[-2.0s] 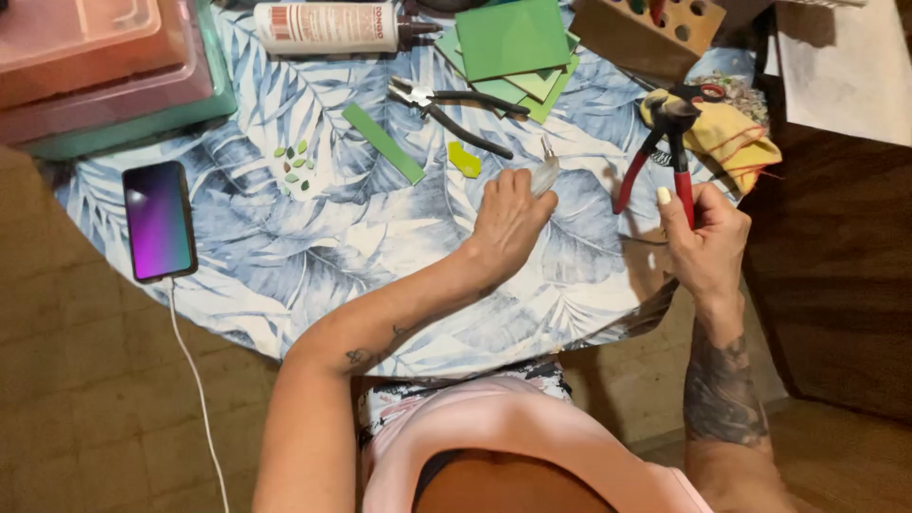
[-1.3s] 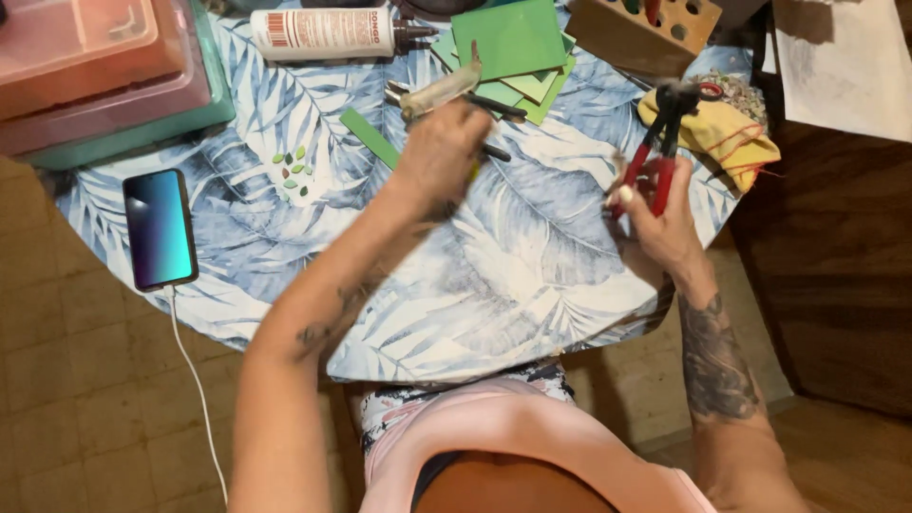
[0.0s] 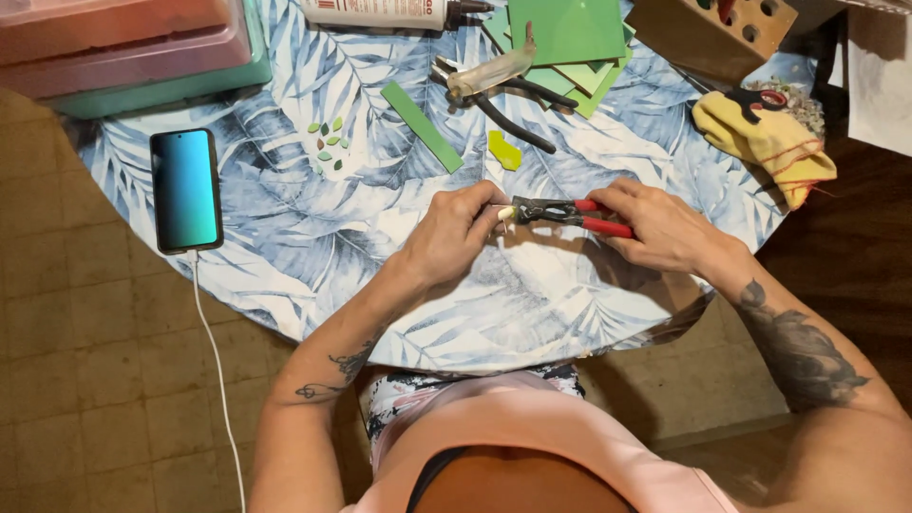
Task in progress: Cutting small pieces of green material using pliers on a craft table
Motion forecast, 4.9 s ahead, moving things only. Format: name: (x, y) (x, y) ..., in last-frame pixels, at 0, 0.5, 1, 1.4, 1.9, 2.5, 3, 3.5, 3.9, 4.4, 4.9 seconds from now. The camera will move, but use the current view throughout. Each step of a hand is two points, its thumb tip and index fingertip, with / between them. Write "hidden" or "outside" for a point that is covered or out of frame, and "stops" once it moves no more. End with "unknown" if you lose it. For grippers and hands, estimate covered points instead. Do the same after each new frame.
red-handled tile nippers: (566, 214) (568, 214) (572, 215) (581, 199) (499, 131) (535, 110) (520, 156) (517, 153) (519, 158) stops
small lime-green tile piece: (510, 215) (513, 212) (516, 213) (512, 202) (526, 242) (479, 171) (458, 147) (460, 149) (466, 153) (469, 157) (471, 159)
larger irregular lime-green tile piece: (504, 151) (504, 151) (504, 151) (504, 151) (500, 153) (450, 119) stops
left hand: (504, 207)/(510, 211) (503, 207)/(510, 206) (505, 207)/(512, 207) (501, 196)/(508, 198) (520, 234)/(526, 235) (466, 175)/(470, 163) (445, 153)/(451, 146) (447, 155)/(449, 151) (453, 161)/(457, 155) (457, 164)/(461, 157) (456, 165)/(463, 160)
right hand: (607, 240)/(589, 200) (609, 242)/(591, 199) (614, 246)/(594, 203) (615, 236)/(601, 191) (510, 181)/(525, 135) (553, 142)/(536, 104) (556, 182)/(539, 141) (547, 184)/(531, 143) (552, 186)/(532, 143) (554, 186)/(535, 146) (550, 184)/(539, 147)

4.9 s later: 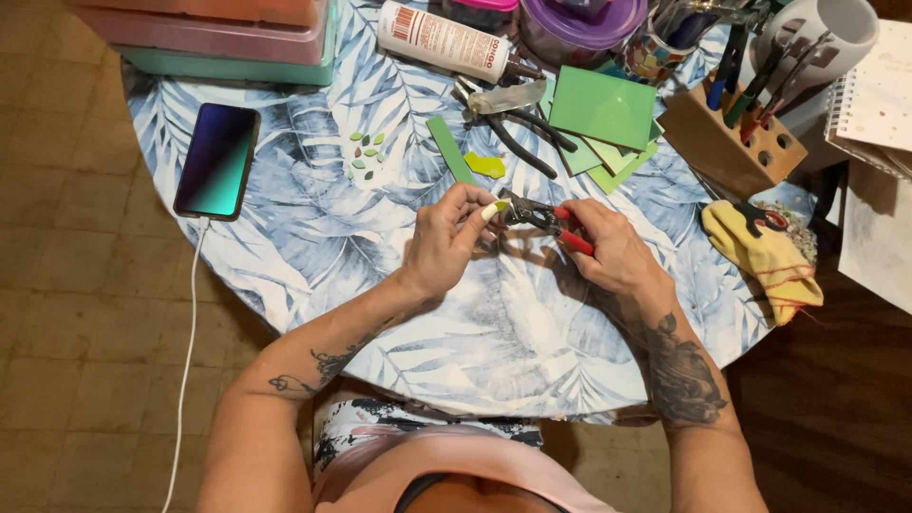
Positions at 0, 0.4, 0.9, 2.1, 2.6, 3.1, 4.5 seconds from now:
red-handled tile nippers: (544, 219) (548, 218) (550, 218) (549, 214) (544, 218) (546, 219) (575, 188)
left hand: (487, 207)/(494, 204) (490, 206)/(498, 202) (492, 208)/(500, 204) (485, 205)/(491, 195) (489, 214)/(493, 204) (488, 210)/(496, 203) (499, 251)/(517, 252)
right hand: (564, 247)/(561, 211) (565, 241)/(562, 208) (567, 243)/(562, 205) (568, 249)/(562, 207) (565, 250)/(559, 212) (565, 248)/(561, 215) (580, 225)/(590, 197)

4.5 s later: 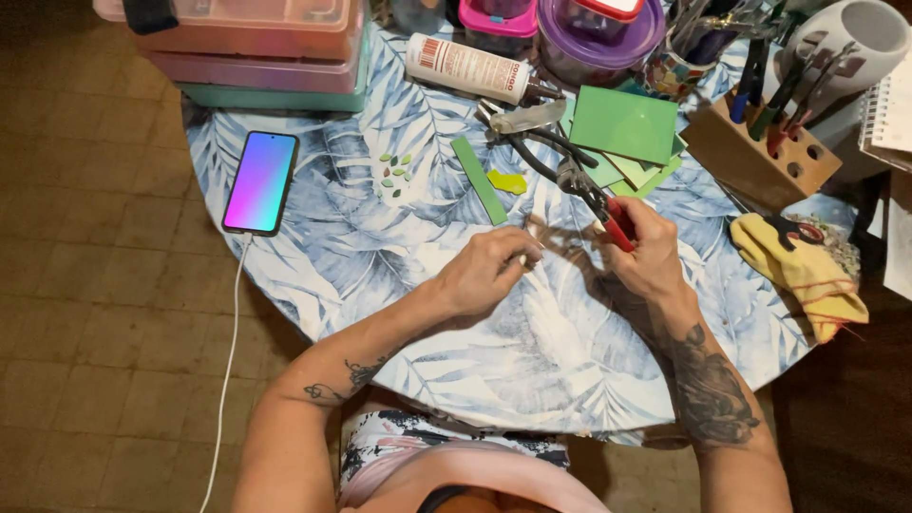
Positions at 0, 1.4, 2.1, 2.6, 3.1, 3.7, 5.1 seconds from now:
red-handled tile nippers: (594, 200) (564, 227) (556, 233) (556, 232) (556, 234) (556, 235) (552, 245)
small lime-green tile piece: hidden (511, 208) (513, 211) (514, 209) (515, 211) (515, 210) (505, 229)
left hand: (518, 261)/(537, 261) (503, 209)/(505, 196) (505, 201)/(501, 190) (507, 206)/(503, 199) (506, 207)/(502, 199) (507, 207)/(502, 201) (502, 219)/(500, 234)
right hand: (600, 236)/(609, 208) (583, 256)/(579, 221) (575, 266)/(569, 225) (578, 267)/(568, 225) (578, 269)/(568, 225) (577, 271)/(565, 224) (573, 272)/(565, 236)

